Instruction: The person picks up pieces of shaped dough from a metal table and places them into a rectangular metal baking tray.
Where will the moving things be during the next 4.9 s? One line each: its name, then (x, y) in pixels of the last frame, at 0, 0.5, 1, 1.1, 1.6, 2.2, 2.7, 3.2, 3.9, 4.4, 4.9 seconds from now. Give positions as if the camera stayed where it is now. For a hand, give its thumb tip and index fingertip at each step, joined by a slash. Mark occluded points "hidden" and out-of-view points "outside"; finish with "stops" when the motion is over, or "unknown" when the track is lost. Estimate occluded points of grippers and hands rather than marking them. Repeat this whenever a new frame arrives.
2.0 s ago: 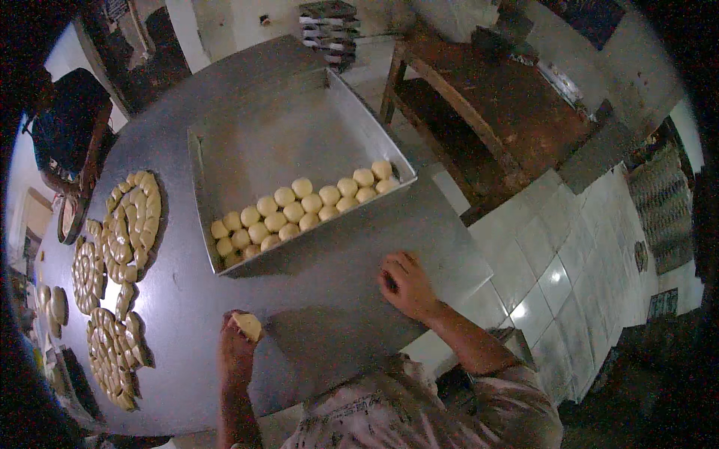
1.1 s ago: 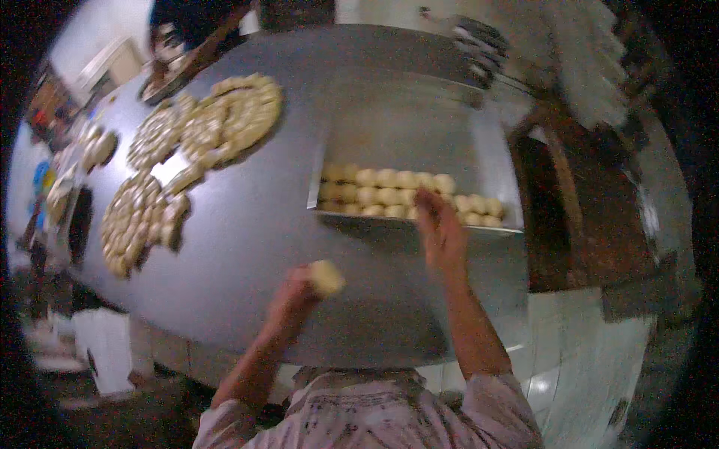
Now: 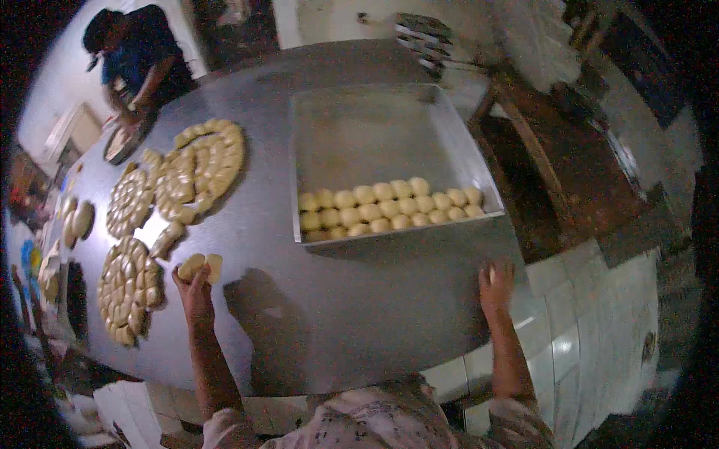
pale dough piece: (491, 234) (502, 171) (432, 186) stops
pale dough piece: (212, 267) (321, 286) (428, 318) (454, 315) (476, 286) (498, 253) (447, 185) stops
pale dough piece: (197, 264) (302, 283) (318, 301) (275, 289) (315, 303) (330, 298) (378, 301) (453, 283) (484, 275) (505, 269) (460, 183)
pale dough piece: (185, 272) (287, 294) (288, 300) (254, 295) (298, 297) (310, 301) (356, 304) (291, 304) (315, 307) (282, 312) (334, 304)
left hand: (207, 268)/(190, 258) (307, 291)/(291, 274) (306, 303)/(298, 290) (276, 300)/(270, 289) (311, 302)/(305, 291) (319, 301)/(317, 292) (356, 308)/(358, 294) (296, 302)/(289, 302) (329, 301)/(314, 304) (306, 309)/(291, 303) (342, 313)/(336, 299)
right hand: (474, 272)/(481, 263) (496, 173)/(501, 165) (425, 319)/(422, 297) (453, 307)/(454, 286) (470, 260)/(478, 258) (501, 245)/(505, 234) (403, 269)/(401, 234) (458, 270)/(473, 255) (473, 256)/(481, 251) (506, 265)/(510, 252) (438, 230)/(435, 214)

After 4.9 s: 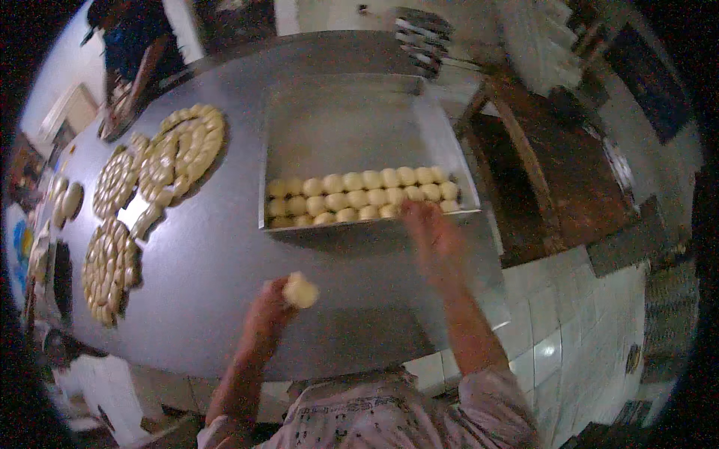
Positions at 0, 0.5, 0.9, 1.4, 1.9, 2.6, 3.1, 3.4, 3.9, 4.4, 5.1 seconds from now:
pale dough piece: (300, 291) (390, 274) (444, 261) (462, 285) (440, 169) (286, 170) stops
pale dough piece: hidden (137, 257) (137, 257) (135, 240) (189, 299) (410, 306) (472, 275) (471, 278) (401, 222) (317, 160) (304, 168)
pale dough piece: hidden (138, 272) (138, 272) (152, 286) (176, 307) (208, 276) (273, 280) (280, 284) (315, 286) (255, 286) (437, 280)
pale dough piece: hidden hidden hidden hidden hidden hidden hidden hidden hidden (137, 222) (131, 236)
left hand: (306, 301)/(303, 286) (129, 307)/(127, 310) (118, 286)/(113, 298) (143, 237)/(130, 238) (195, 310)/(185, 290) (224, 280)/(223, 271) (283, 295)/(279, 279) (295, 287)/(289, 280) (316, 291)/(303, 281) (247, 274)/(249, 276) (147, 233)/(141, 238)
right hand: (408, 223)/(407, 206) (422, 271)/(435, 254) (439, 269)/(446, 261) (455, 277)/(465, 266) (447, 169)/(448, 155) (408, 312)/(411, 300) (457, 270)/(467, 263) (456, 270)/(465, 261) (468, 266)/(475, 254) (344, 146)/(347, 135) (438, 266)/(448, 253)

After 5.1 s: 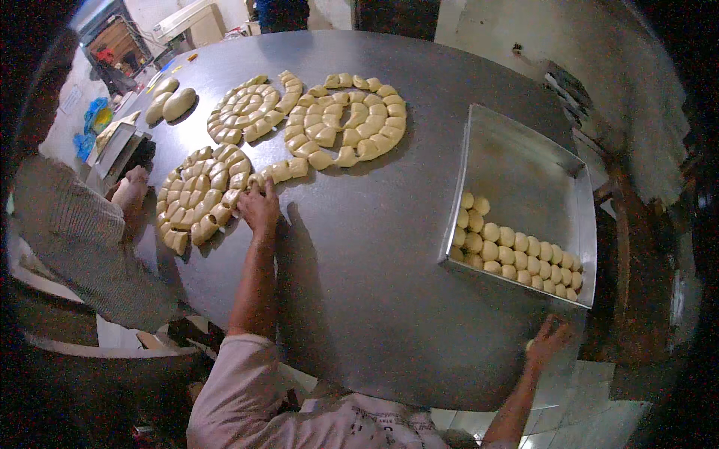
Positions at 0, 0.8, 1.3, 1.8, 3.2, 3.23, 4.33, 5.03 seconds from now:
pale dough piece: (530, 347) (567, 331) (591, 318) (493, 213) stops
pale dough piece: (281, 172) (391, 264) (366, 287) (442, 319) (581, 331) (588, 314) (507, 218) (507, 218)
pale dough piece: (267, 176) (400, 271) (375, 296) (439, 319) (430, 310) (425, 310) (520, 365) (561, 357)
pale dough piece: (255, 182) (389, 270) (365, 297) (433, 321) (426, 314) (419, 315) (421, 299) (377, 308)
left hand: (267, 184)/(256, 186) (380, 275)/(367, 252) (360, 294)/(349, 263) (413, 318)/(414, 300) (418, 322)/(416, 301) (413, 321)/(410, 301) (428, 302)/(421, 299) (398, 306)/(385, 301)
right hand: (537, 335)/(549, 328) (546, 337)/(556, 330) (597, 312)/(601, 302) (455, 310)/(454, 289) (585, 329)/(591, 317) (594, 317)/(600, 303) (520, 357)/(531, 353) (562, 356)/(568, 348)

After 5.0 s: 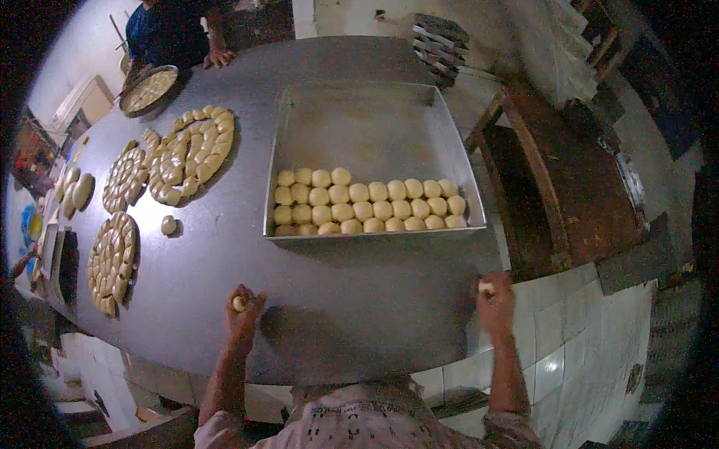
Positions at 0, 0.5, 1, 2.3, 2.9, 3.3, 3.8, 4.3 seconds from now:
pale dough piece: (485, 288) (360, 174) stops
pale dough piece: (239, 302) (266, 288) (410, 284) (378, 172) stops
pale dough piece: (169, 226) (169, 226) (174, 224) (265, 288) (343, 294) (392, 295) (444, 294) (395, 171)
pale dough piece: hidden hidden hidden hidden (183, 198) (179, 196) (224, 282) (300, 293)
pale dough piece: hidden hidden hidden hidden (170, 195) (167, 190) (206, 279) (275, 294)
left hand: (260, 295)/(249, 295) (241, 292)/(264, 288) (181, 229)/(174, 217) (268, 285)/(266, 282) (167, 212)/(166, 217) (186, 201)/(173, 190) (213, 281)/(207, 275) (284, 300)/(278, 282)
right hand: (481, 288)/(486, 277) (312, 243)/(312, 226) (423, 270)/(430, 257) (385, 173)/(391, 159) (393, 269)/(403, 258) (381, 275)/(396, 259) (435, 301)/(441, 285) (379, 207)/(375, 190)

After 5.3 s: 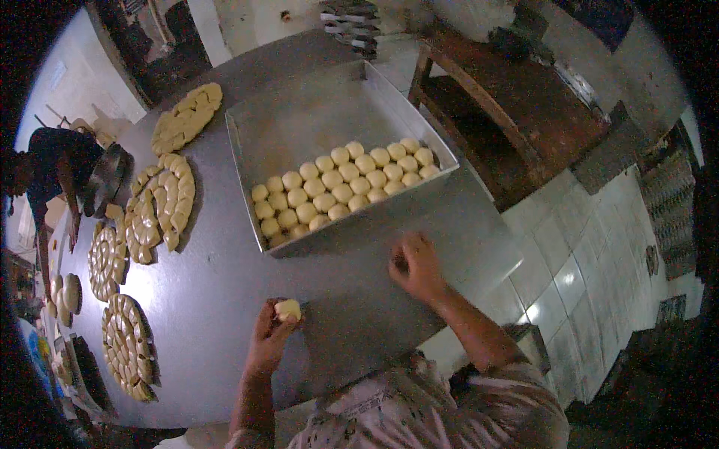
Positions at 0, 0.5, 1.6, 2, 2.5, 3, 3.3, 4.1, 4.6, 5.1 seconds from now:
pale dough piece: (409, 214) (444, 182) (369, 142) stops
pale dough piece: (288, 310) (265, 300) (426, 276) (434, 232) (412, 114) (383, 137) stops
pale dough piece: hidden (182, 218) (186, 212) (211, 254) (290, 277) (415, 283) (425, 271) (447, 243) (397, 132) (397, 132)
pale dough piece: hidden (174, 233) (176, 222) (194, 261) (273, 289) (252, 303) (259, 326) (275, 300) (286, 294) (380, 279)
left hand: (295, 319)/(286, 304) (279, 297)/(268, 307) (193, 214)/(175, 215) (209, 254)/(208, 252) (287, 300)/(274, 281) (269, 307)/(265, 300) (278, 322)/(270, 319) (285, 309)/(274, 299) (278, 294)/(281, 291) (183, 263)/(182, 263)
right hand: (396, 260)/(402, 252) (450, 177)/(449, 167) (417, 277)/(420, 265) (417, 237)/(423, 228) (409, 115)/(410, 108) (413, 292)/(409, 270) (371, 266)/(376, 250) (444, 244)/(444, 235) (386, 153)/(381, 149) (386, 237)/(384, 219)

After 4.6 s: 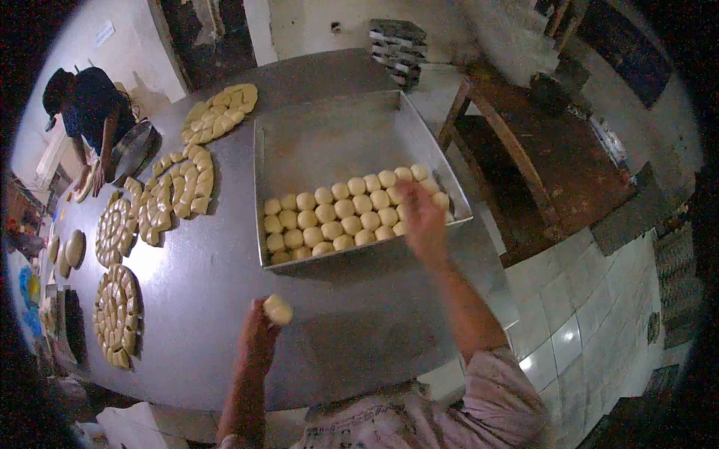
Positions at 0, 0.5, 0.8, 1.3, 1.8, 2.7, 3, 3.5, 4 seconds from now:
pale dough piece: (277, 310) (377, 314) (414, 302) (345, 244) (280, 187) (274, 189) stops
pale dough piece: hidden (185, 209) (188, 201) (189, 253) (213, 308) (422, 309) (417, 305) (460, 272) (402, 114)
pale dough piece: hidden hidden hidden (175, 254) (199, 322) (204, 318) (260, 306) (289, 304) (289, 304)
left hand: (270, 308)/(275, 305) (190, 254)/(189, 253) (196, 199)/(190, 208) (184, 254)/(171, 246) (215, 325)/(206, 309) (229, 307)/(216, 318) (270, 309)/(258, 285) (271, 191)/(268, 182) (277, 185)/(278, 180)
right hand: (402, 193)/(400, 187) (387, 275)/(389, 258) (408, 293)/(421, 279) (393, 296)/(395, 288) (283, 178)/(285, 174) (415, 310)/(425, 301) (404, 305)/(413, 298) (464, 276)/(462, 261) (418, 106)/(425, 85)

